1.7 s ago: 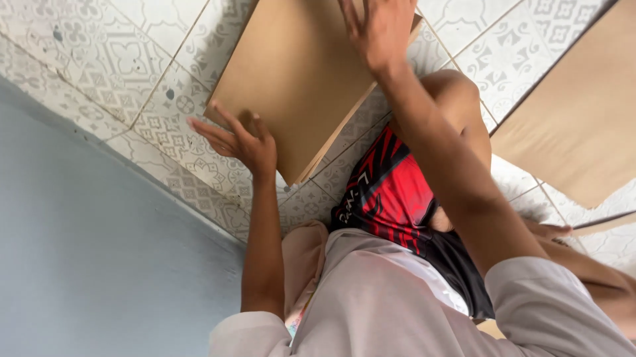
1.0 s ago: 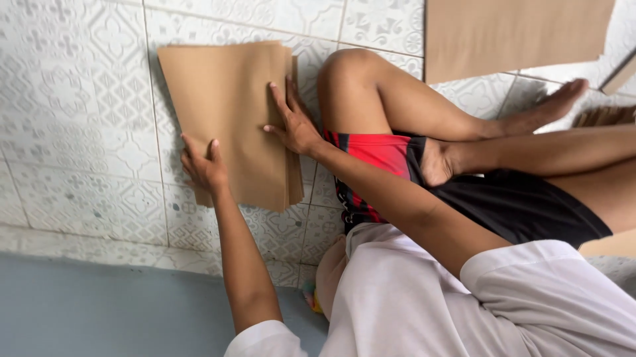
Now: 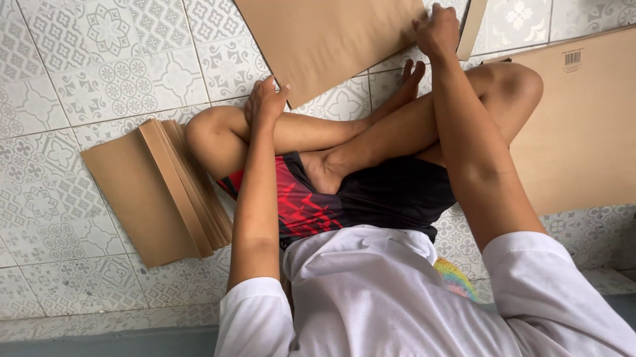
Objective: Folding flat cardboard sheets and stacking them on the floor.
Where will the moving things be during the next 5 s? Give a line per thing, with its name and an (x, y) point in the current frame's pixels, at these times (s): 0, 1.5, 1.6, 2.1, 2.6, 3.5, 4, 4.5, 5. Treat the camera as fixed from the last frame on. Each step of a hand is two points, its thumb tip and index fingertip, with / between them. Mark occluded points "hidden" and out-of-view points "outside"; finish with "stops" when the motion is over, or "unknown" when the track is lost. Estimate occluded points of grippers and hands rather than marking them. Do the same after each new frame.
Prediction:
left hand: (286, 86)/(274, 81) (265, 79)/(253, 65) (266, 79)/(252, 65) (268, 78)/(258, 67) (267, 77)/(258, 68) (275, 101)/(270, 67) (263, 82)/(255, 66) (259, 73)/(257, 69) (280, 90)/(264, 62)
right hand: (416, 20)/(433, 6) (399, 35)/(405, 20) (399, 37)/(400, 30) (400, 38)/(402, 31) (400, 37)/(401, 30) (386, 74)/(373, 37) (391, 40)/(392, 23) (389, 38)/(389, 32) (368, 56)/(384, 8)

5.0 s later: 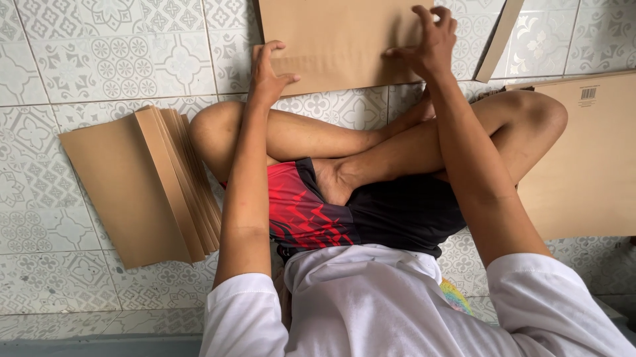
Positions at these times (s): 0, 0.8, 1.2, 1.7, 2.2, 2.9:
flat brown cardboard sheet: (346, 35) (342, 36) (341, 35) (337, 25) (341, 34) (346, 48)
left hand: (295, 78)/(282, 47) (287, 74)/(272, 49) (291, 80)/(281, 51) (285, 66)/(282, 67) (286, 66)/(289, 64) (313, 71)/(317, 56)
right hand: (389, 54)/(411, 7) (413, 37)/(440, 6) (401, 60)/(403, 21) (400, 39)/(402, 32) (398, 51)/(389, 34) (384, 60)/(382, 36)

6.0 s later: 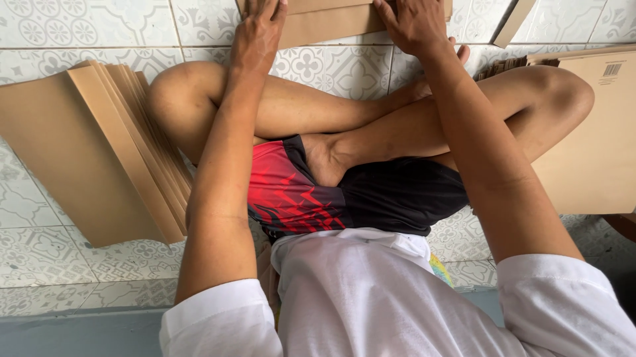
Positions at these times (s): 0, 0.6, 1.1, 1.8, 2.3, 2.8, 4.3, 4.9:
flat brown cardboard sheet: (333, 4) outside outside outside outside outside outside outside
left hand: (265, 19)/outside (257, 23)/(272, 2) (251, 17)/outside outside outside (261, 2)/outside outside outside
right hand: (374, 1)/(387, 3) outside unknown

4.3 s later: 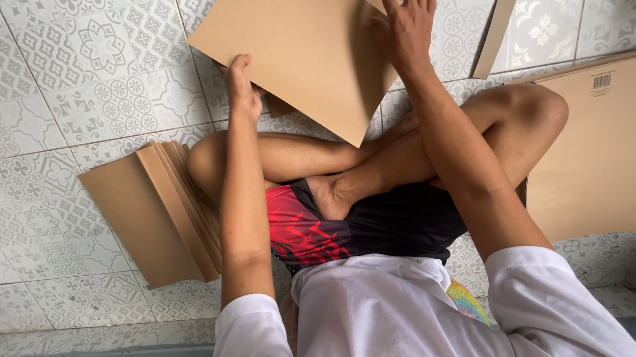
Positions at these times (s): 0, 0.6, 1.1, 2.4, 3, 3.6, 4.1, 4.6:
flat brown cardboard sheet: (300, 50) (313, 47) (320, 42) (326, 25) (325, 31) (316, 34) (311, 34) (316, 34)
left hand: (245, 59)/(234, 49) (180, 82)/(198, 67) (253, 18)/outside (315, 95)/(310, 69) (308, 77)/(301, 65) (291, 85)/(260, 48) (253, 75)/(232, 82) (260, 82)/(250, 74)

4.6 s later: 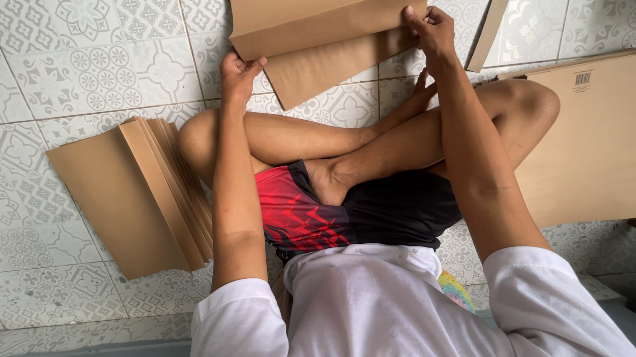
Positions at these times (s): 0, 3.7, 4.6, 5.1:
flat brown cardboard sheet: (324, 15) (337, 32) (338, 29) (332, 34)
left hand: (263, 59)/(254, 50) (314, 69)/(301, 37) (316, 62)/(301, 35) (336, 98)/(328, 59)
right hand: (407, 11)/(414, 23) (368, 52)/(397, 7) (349, 90)/(328, 60) (335, 108)/(325, 66)

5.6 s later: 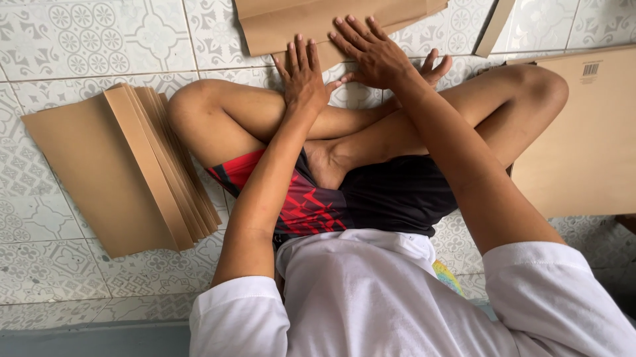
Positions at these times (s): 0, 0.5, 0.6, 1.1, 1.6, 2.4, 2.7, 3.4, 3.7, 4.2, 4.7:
flat brown cardboard sheet: (330, 14) (333, 17) (331, 17) (321, 11) outside outside outside outside outside outside outside
left hand: (344, 79)/(310, 41) (324, 72)/(285, 43) (320, 70)/(281, 43) (271, 45)/(244, 26) (293, 14)/(292, 3) (300, 25)/(301, 2) (294, 25)/(299, 7) (315, 18)/(303, 11) (411, 13)/outside outside (272, 9)/outside
right hand: (340, 86)/(332, 33) (356, 77)/(358, 23) (365, 70)/(375, 15) unknown

